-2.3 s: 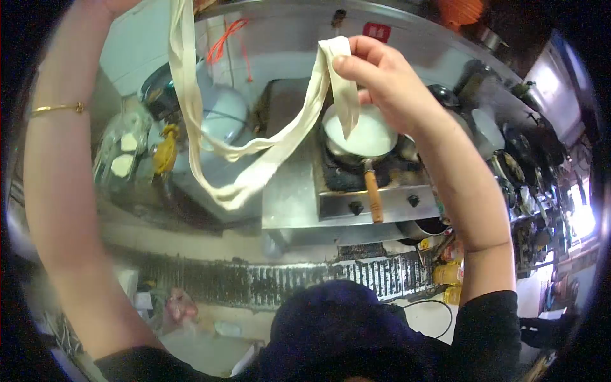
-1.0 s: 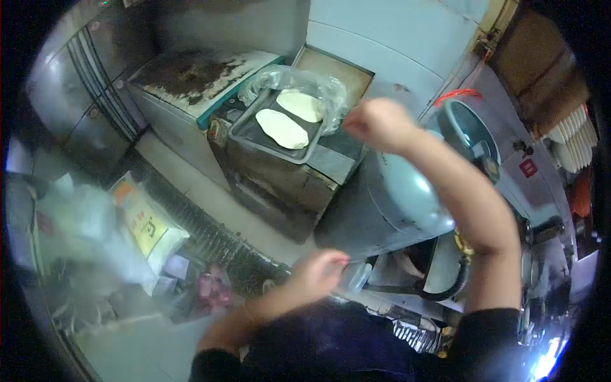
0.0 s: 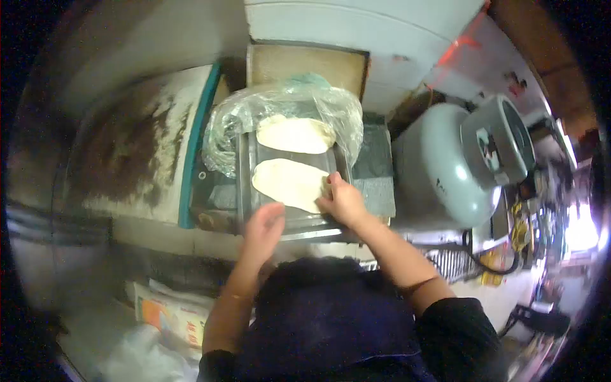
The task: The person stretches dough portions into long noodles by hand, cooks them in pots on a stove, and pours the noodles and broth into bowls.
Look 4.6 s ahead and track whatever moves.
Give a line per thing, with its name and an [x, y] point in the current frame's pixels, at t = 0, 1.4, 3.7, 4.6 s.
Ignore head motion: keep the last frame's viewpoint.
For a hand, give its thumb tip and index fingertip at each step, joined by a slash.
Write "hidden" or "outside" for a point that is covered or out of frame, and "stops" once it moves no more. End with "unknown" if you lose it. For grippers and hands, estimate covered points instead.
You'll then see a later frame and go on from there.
pale noodle dough portion: [291, 184] [498, 347] hidden hidden
left hand: [284, 222]/[280, 207] [519, 315]/[520, 320] unknown
right hand: [323, 197]/[331, 187] [484, 374]/[488, 368] [518, 365]/[517, 365] [501, 355]/[498, 356]

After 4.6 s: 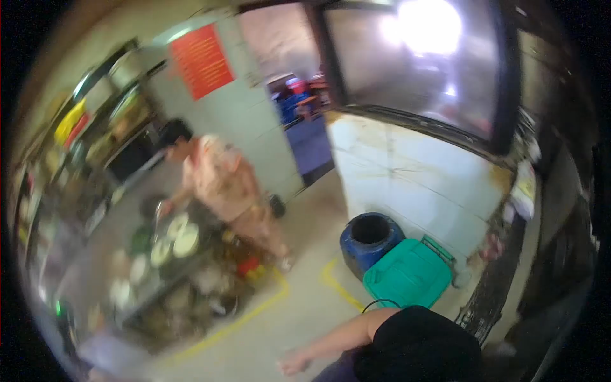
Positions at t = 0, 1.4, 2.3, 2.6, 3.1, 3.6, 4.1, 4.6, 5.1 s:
right hand: [286, 372]/[289, 369] [158, 284]/[159, 292] outside unknown

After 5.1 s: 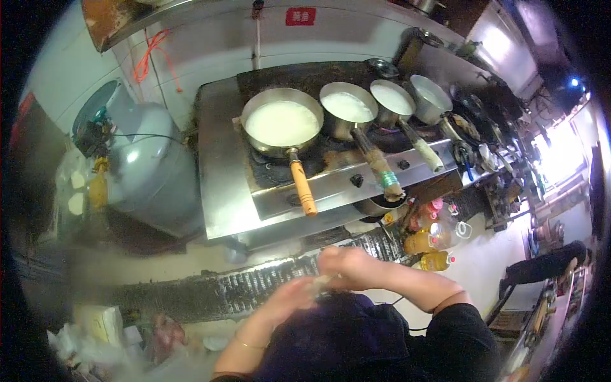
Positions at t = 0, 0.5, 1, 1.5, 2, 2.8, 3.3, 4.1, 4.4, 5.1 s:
pale noodle dough portion: [323, 282] [296, 285] [298, 290] [262, 321] [236, 317] [297, 325] [270, 322] [318, 310] [314, 304] [285, 310]
left hand: [312, 294]/[316, 275] [296, 295]/[294, 272] [276, 321]/[260, 259] [309, 350]/[306, 342] [290, 349]/[288, 350] [257, 331]/[259, 327] [214, 326]/[222, 319] [296, 310]/[309, 299] [316, 312]/[312, 300] [151, 343]/[156, 347]
right hand: [330, 283]/[325, 272] [368, 89]/[371, 81] [334, 275]/[302, 247] [250, 305]/[247, 314] [219, 338]/[222, 316] [342, 313]/[346, 306] [337, 309]/[341, 304] [324, 295]/[322, 294] [323, 304]/[319, 302] [418, 239]/[424, 245]

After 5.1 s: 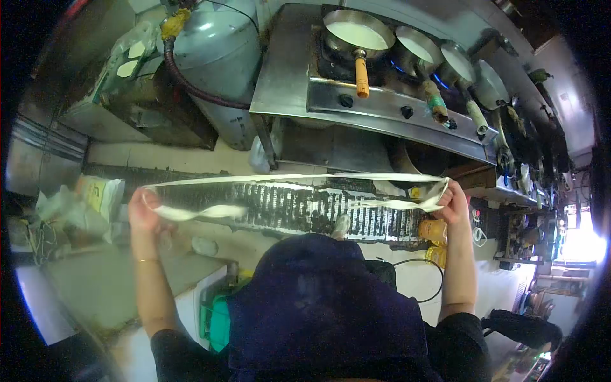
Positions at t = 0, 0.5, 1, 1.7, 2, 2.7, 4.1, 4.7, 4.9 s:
pale noodle dough portion: [298, 178] [389, 158] [486, 21] hidden hidden hidden hidden hidden hidden
pale noodle dough portion: [127, 69] [127, 69] [127, 69] [127, 69] [127, 69] [124, 66] [108, 55] [70, 65] [77, 119]
left hand: [140, 187]/[142, 191] [193, 110]/[207, 98] [503, 2]/[498, 1] [418, 1]/[418, 1] [184, 110]/[192, 94] [99, 142]/[101, 141] [115, 63]/[123, 61] [81, 61]/[92, 48] [89, 112]/[106, 102]
right hand: [449, 179]/[452, 188] [488, 159]/[486, 158] [494, 10]/[491, 10] outside outside [136, 65]/[142, 61] [102, 57]/[107, 54] [83, 83]/[95, 61] [92, 151]/[105, 138]

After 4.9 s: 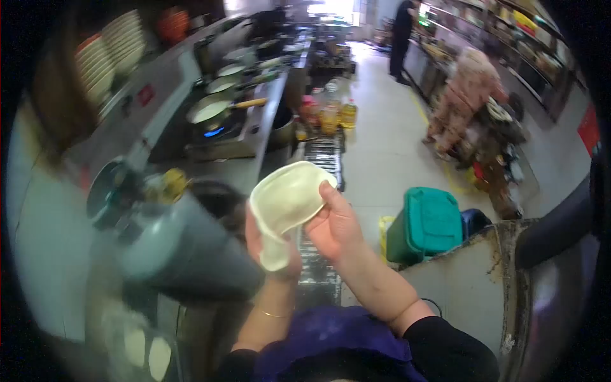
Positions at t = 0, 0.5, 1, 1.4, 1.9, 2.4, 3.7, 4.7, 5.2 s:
pale noodle dough portion: [286, 199] [372, 116] [396, 88] [401, 81] [406, 64] [398, 47] [378, 20] [373, 38] [367, 34]
left hand: [266, 229]/[262, 196] [349, 112]/[368, 110] [350, 75]/[356, 75] [358, 63]/[362, 64] [344, 43]/[347, 45] [315, 17]/[317, 18] outside [378, 79]/[380, 83] [363, 99]/[363, 103]
right hand: [325, 182]/[310, 174] [390, 129]/[375, 124] [437, 103]/[434, 103] [440, 100]/[437, 99] [452, 89]/[449, 90] [462, 92]/[460, 92] [381, 86]/[381, 90] [369, 7]/[368, 12] outside

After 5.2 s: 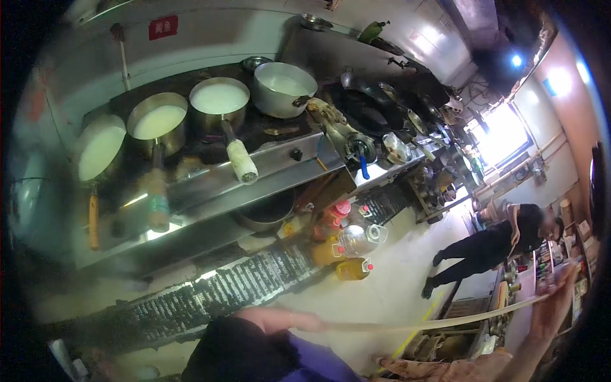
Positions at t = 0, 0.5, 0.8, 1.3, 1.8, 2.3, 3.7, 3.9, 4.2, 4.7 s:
pale noodle dough portion: [439, 324] [369, 287] [480, 255] [351, 342] [377, 335] [398, 327] [320, 278] [310, 328] [361, 335] [417, 317]
left hand: [322, 331]/[318, 331] [262, 300]/[263, 306] unknown
right hand: [579, 271]/[573, 261] [440, 242]/[432, 242] [507, 205]/[500, 204] [406, 266]/[396, 271] [382, 341]/[377, 340] [404, 334]/[397, 336] [369, 181]/[349, 181] [298, 253]/[301, 254] [342, 303]/[337, 282] [444, 364]/[432, 361]

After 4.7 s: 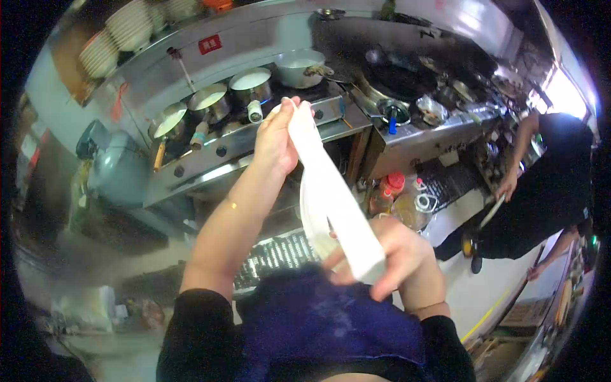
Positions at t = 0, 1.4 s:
pale noodle dough portion: [329, 196] [393, 180]
left hand: [288, 103]/[299, 104] [393, 176]/[409, 179]
right hand: [379, 302]/[347, 276] [398, 194]/[403, 188]

